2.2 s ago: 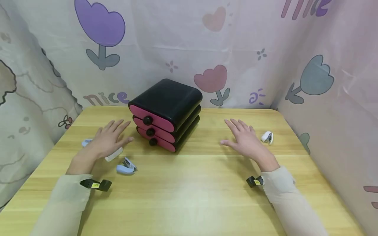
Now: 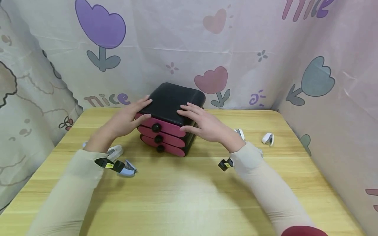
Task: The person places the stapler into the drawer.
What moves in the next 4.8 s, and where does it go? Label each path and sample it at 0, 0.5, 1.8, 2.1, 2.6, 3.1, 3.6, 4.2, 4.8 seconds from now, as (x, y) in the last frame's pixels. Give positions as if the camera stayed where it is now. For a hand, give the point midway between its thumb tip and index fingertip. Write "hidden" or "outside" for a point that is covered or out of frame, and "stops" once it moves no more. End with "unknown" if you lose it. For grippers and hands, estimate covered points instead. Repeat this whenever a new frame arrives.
black and pink drawer box: (170, 118) (176, 120) (192, 123) (191, 122) (191, 122) (191, 122) (191, 120) (191, 121) (192, 122)
left hand: (146, 108) (154, 115) (178, 130) (181, 137) (185, 143) (191, 135) (192, 130) (192, 140) (194, 161)
right hand: (176, 121) (186, 123) (205, 121) (206, 119) (205, 119) (205, 117) stops

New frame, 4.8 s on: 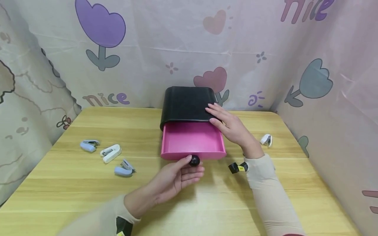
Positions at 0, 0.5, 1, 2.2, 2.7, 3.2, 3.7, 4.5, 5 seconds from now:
left hand: (193, 161) (192, 170) (190, 175) (131, 155) (125, 152) (126, 159) (127, 166) (126, 172) (125, 172)

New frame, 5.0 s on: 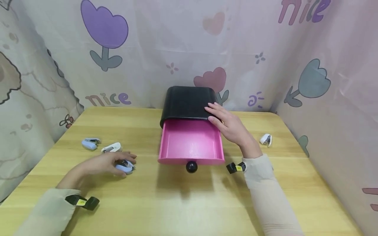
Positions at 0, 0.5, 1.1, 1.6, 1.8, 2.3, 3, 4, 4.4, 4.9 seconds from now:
light blue mini stapler: (125, 167) (126, 165) (131, 148) (142, 128) (149, 121) (178, 124) (199, 137) (202, 133) stops
left hand: (125, 169) (126, 167) (131, 148) (142, 129) (150, 122) (179, 125) (199, 139) (196, 136) (178, 131) (149, 128)

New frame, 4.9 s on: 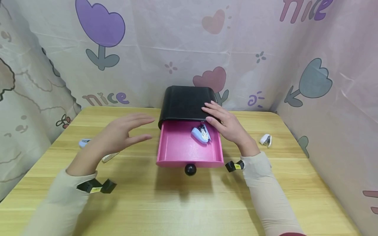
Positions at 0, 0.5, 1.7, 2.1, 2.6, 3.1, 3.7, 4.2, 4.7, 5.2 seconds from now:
white mini stapler: (109, 157) (109, 157) (109, 157) (112, 152) (111, 152) (113, 150) (117, 147) (123, 147) (131, 142) (150, 133)
left hand: (147, 130) (123, 133) (110, 148) (111, 150) (109, 152) (110, 150) (113, 147) (120, 146) (128, 142) (147, 134)

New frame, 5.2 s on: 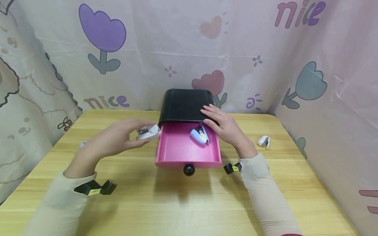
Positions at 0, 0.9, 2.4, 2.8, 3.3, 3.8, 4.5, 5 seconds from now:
white mini stapler: (149, 133) (181, 136) (185, 130) stops
left hand: (146, 135) (182, 138) (180, 137) (167, 136) (145, 135) (126, 141) (102, 149) (93, 149)

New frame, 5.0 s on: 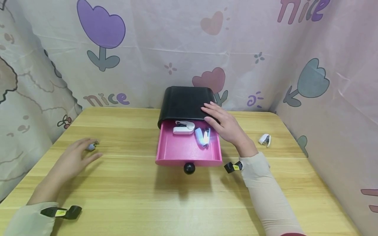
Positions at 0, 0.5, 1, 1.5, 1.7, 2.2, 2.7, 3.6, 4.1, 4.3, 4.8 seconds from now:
light blue mini stapler: (92, 146) (92, 146) (92, 146) (90, 145) (89, 145) (88, 144) (89, 146) (92, 143) (98, 140) (103, 138) (113, 137)
left hand: (93, 147) (90, 150) (88, 148) (85, 145) (85, 144) (89, 144) (88, 146) (91, 143) (98, 139) (102, 137) (113, 136)

